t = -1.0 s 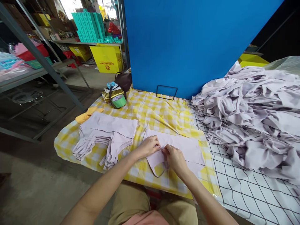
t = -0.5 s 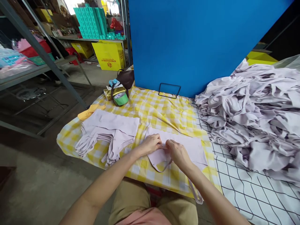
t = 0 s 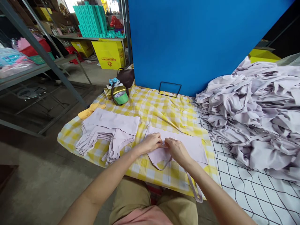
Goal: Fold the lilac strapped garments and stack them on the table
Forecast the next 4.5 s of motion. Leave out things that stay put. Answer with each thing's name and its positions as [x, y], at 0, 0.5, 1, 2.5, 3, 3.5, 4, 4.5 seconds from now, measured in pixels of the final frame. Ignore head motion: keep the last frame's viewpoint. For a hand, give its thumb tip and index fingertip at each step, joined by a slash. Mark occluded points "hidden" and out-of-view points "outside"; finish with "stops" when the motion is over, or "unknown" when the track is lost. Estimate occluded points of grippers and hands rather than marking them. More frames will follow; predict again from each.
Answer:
lilac strapped garment: [180, 145] [180, 145] [179, 148] [181, 148] [215, 117] [205, 118] [175, 174] [164, 170]
left hand: [164, 145]/[163, 147] [161, 144]/[160, 145] [160, 147]/[161, 148] [155, 131]/[155, 128] [167, 95]/[162, 96] [154, 104]/[153, 104] [133, 176]/[147, 180] [104, 139]/[110, 137]
right hand: [171, 146]/[166, 148] [165, 144]/[162, 144] [164, 152]/[163, 149] [207, 141]/[207, 143] [261, 110]/[262, 115] [248, 127]/[242, 128] [212, 199]/[209, 201] unknown

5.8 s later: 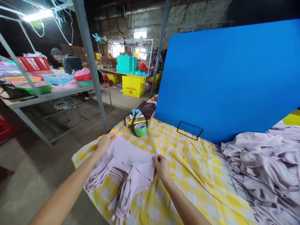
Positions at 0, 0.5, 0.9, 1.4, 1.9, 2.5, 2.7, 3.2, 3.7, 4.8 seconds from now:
lilac strapped garment: hidden hidden outside hidden outside [210, 213] [207, 212] outside outside outside
right hand: [155, 157]/[156, 162] [233, 176]/[230, 169] outside unknown

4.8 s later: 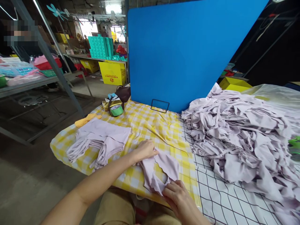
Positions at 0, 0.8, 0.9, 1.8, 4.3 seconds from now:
lilac strapped garment: [160, 169] [159, 171] [159, 170] [175, 163] [164, 169]
left hand: [156, 153]/[154, 154] [146, 156]/[142, 156] [149, 158]/[147, 154] [138, 114]/[141, 115] [138, 150]/[139, 147]
right hand: [163, 193]/[166, 202] [165, 199]/[167, 207] [164, 200]/[167, 207] [221, 194]/[216, 194] [193, 162]/[193, 163]

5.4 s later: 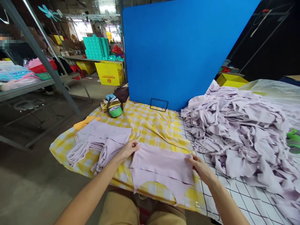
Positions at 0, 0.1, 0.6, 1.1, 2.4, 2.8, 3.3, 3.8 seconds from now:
lilac strapped garment: [162, 167] [162, 167] [164, 161] stops
left hand: [141, 147]/[137, 147] [142, 147]/[138, 145] [141, 142]/[143, 136] [142, 141]/[144, 133] [149, 143]/[147, 144] [145, 139]/[144, 141] [143, 139]/[138, 142] [139, 138]/[140, 140]

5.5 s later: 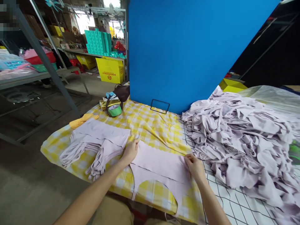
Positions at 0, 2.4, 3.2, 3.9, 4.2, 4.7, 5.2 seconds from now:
lilac strapped garment: [160, 166] [156, 162] [160, 162] [162, 162] [161, 162] [159, 160] [156, 160]
left hand: [138, 144]/[140, 144] [175, 182]/[183, 173] [205, 218]/outside [208, 200]/[199, 210] [192, 188]/[188, 197] [170, 171]/[170, 172] [173, 169]/[172, 169]
right hand: [187, 155]/[185, 158] outside [210, 212]/outside [202, 200]/[196, 196] [195, 192]/[189, 189] [186, 183]/[184, 182] [181, 173]/[174, 170]

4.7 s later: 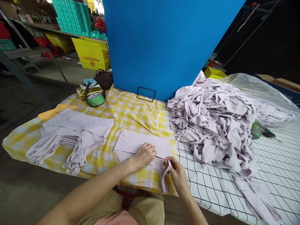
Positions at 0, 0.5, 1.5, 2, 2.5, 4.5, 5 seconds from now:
lilac strapped garment: [143, 147] [140, 147] [141, 147] [141, 146] [141, 146] [143, 150] [132, 154]
left hand: [153, 156]/[153, 157] [156, 154]/[156, 154] [157, 152]/[156, 153] [154, 152]/[155, 153] [156, 153]/[155, 154] [122, 154]/[131, 147] [133, 185]/[144, 165]
right hand: [167, 165]/[165, 164] [163, 156]/[157, 155] [161, 152]/[157, 151] [159, 152]/[157, 154] [156, 151]/[157, 154] unknown

